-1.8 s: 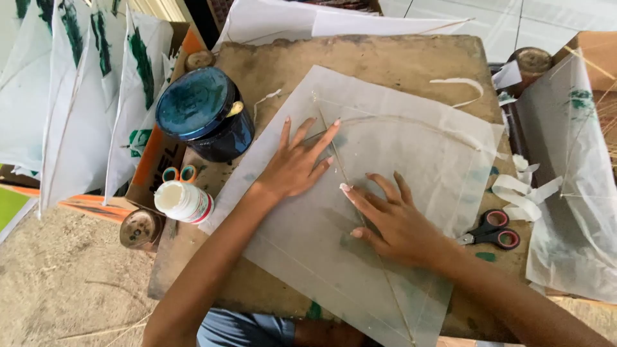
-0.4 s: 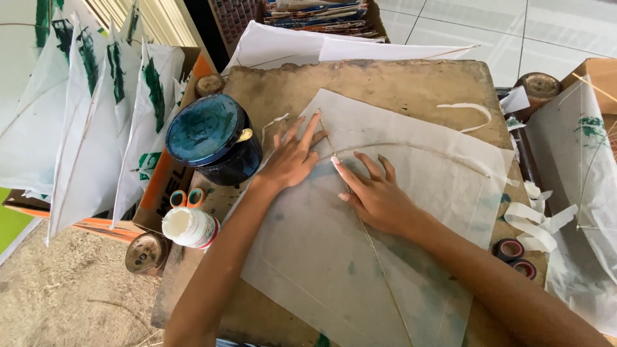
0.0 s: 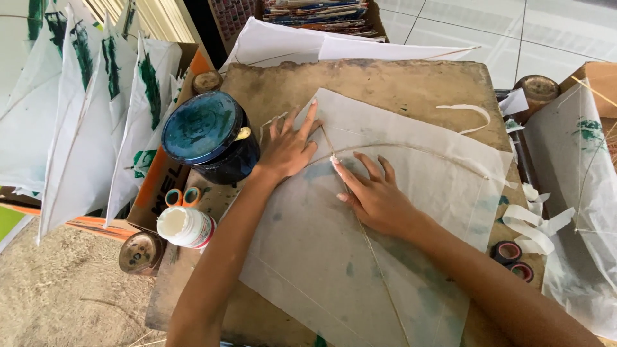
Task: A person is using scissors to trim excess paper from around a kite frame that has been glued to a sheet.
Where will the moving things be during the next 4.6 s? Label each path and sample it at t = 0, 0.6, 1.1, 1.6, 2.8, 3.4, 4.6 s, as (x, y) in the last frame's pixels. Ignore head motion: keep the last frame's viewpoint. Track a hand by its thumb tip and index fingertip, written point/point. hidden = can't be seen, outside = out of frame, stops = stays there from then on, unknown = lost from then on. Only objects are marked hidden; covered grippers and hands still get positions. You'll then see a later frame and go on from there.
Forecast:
white paper kite with bamboo frame: (366, 217) (366, 217) (367, 214) (366, 225) (373, 255) (372, 249) (366, 243)
black and red handled scissors: (509, 259) (509, 259) (509, 259) (509, 259) (508, 285) (518, 282) (553, 264)
left hand: (313, 144)/(316, 103) (319, 151)/(325, 108) (318, 150)/(326, 111) (315, 144)/(316, 108) (455, 305)/(437, 248) (429, 274)/(421, 226) (477, 236)/(455, 188)
right hand: (342, 195)/(332, 165) (342, 195)/(334, 165) (342, 195)/(333, 165) (341, 196)/(333, 165) (544, 302)/(517, 246) (544, 309)/(534, 247) (551, 296)/(606, 236)

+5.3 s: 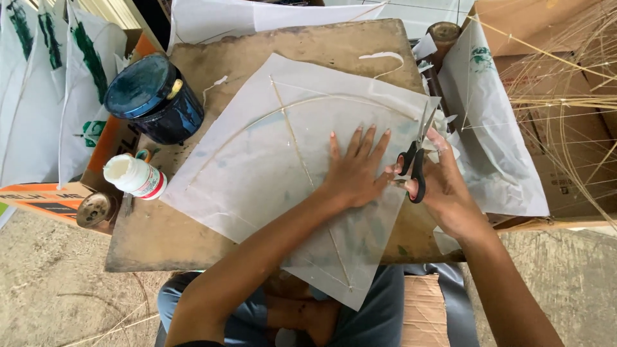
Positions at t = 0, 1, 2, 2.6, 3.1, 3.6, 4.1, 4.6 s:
white paper kite with bamboo frame: (308, 173) (310, 163) (332, 144) (325, 136) (328, 132) (315, 137) (295, 137) (291, 139)
black and red handled scissors: (417, 156) (431, 165) (410, 167) (383, 178) (365, 200) (387, 210) (419, 204) (409, 187)
curled white paper scrap: (437, 135) (437, 135) (437, 135) (437, 135) (437, 135) (437, 135) (437, 135) (371, 194)
left hand: (391, 170)/(387, 133) (315, 151)/(295, 117) (322, 150)/(324, 107) (351, 165)/(353, 131) (347, 180)/(342, 142) (347, 173)/(347, 141) (326, 187)/(328, 149) (358, 200)/(369, 183)
right hand: (405, 188)/(422, 130) (424, 199)/(445, 133) (405, 195)/(424, 129) (382, 209)/(386, 158) (353, 222)/(359, 179) (385, 231)/(382, 192) (404, 212)/(417, 177) (397, 203)/(413, 158)

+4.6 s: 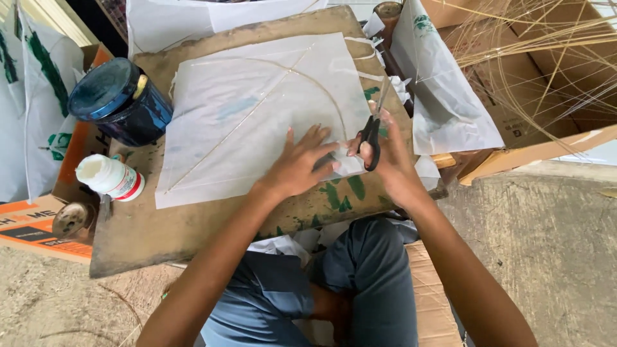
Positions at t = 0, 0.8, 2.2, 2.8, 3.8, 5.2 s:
white paper kite with bamboo frame: (260, 116) (268, 118) (266, 119) (266, 108) (269, 115) (270, 131)
black and red handled scissors: (372, 131) (416, 126) (381, 147) (361, 151) (386, 181) (380, 194)
curled white paper scrap: (345, 162) (344, 191) (341, 272) stops
left hand: (333, 164)/(341, 147) (351, 170)/(341, 175) (343, 156)/(339, 131) (333, 134)/(335, 112) (344, 154)/(343, 126) (351, 155)/(349, 129)
right hand: (364, 146)/(371, 107) (409, 138)/(408, 108) (379, 158)/(367, 131) (357, 163)/(352, 132) (395, 174)/(371, 172) (377, 174)/(375, 216)

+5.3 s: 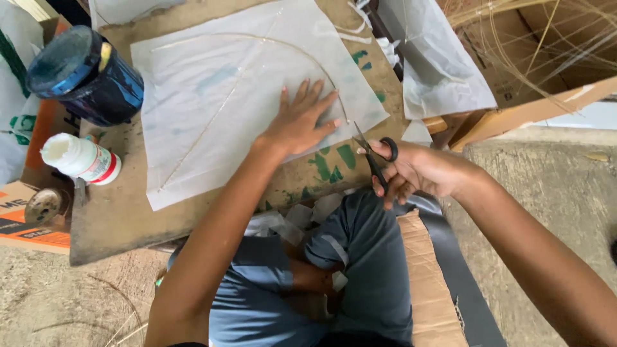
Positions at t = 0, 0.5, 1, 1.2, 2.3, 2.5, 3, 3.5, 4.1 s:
white paper kite with bamboo frame: (251, 96) (250, 88) (250, 83) (251, 84) (248, 86) (245, 84) (239, 87) stops
black and red handled scissors: (373, 156) (378, 136) (372, 124) (372, 126) (366, 124) stops
left hand: (339, 122)/(338, 95) (344, 104)/(348, 80) (337, 100)/(344, 84) (334, 100)/(339, 84) (329, 107)/(331, 89) stops
right hand: (373, 137)/(374, 187) (377, 120)/(374, 159) (366, 117)/(366, 130) (365, 117)/(365, 126) (354, 117)/(358, 124) (355, 114)/(358, 122) (352, 121)/(355, 131) stops

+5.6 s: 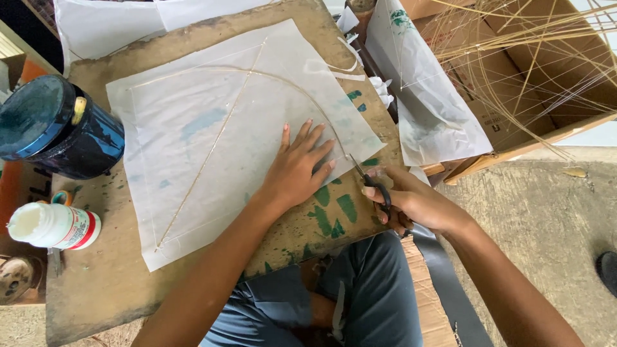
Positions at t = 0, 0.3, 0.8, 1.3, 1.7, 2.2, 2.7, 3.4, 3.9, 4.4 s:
black and red handled scissors: (371, 186) (372, 186) (372, 189) (371, 181) (368, 179) (367, 180) (366, 182) (364, 176) stops
right hand: (359, 190)/(359, 180) (360, 190)/(358, 177) (362, 192)/(363, 179) (361, 183)/(362, 178) (359, 183)/(364, 176) (355, 186)/(365, 180) (357, 191)/(365, 177) (349, 174)/(361, 176) stops

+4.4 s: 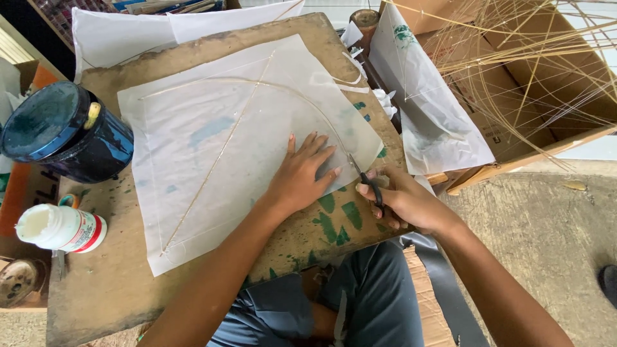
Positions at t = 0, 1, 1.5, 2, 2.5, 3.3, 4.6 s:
black and red handled scissors: (368, 183) (368, 175) (369, 176) (370, 173) (365, 171) (365, 171) (361, 167)
right hand: (355, 184)/(366, 182) (355, 172)/(366, 180) (355, 175)/(367, 180) (360, 169)/(370, 178) (355, 173)/(367, 168) (355, 174)/(370, 169) (349, 170)/(366, 165)

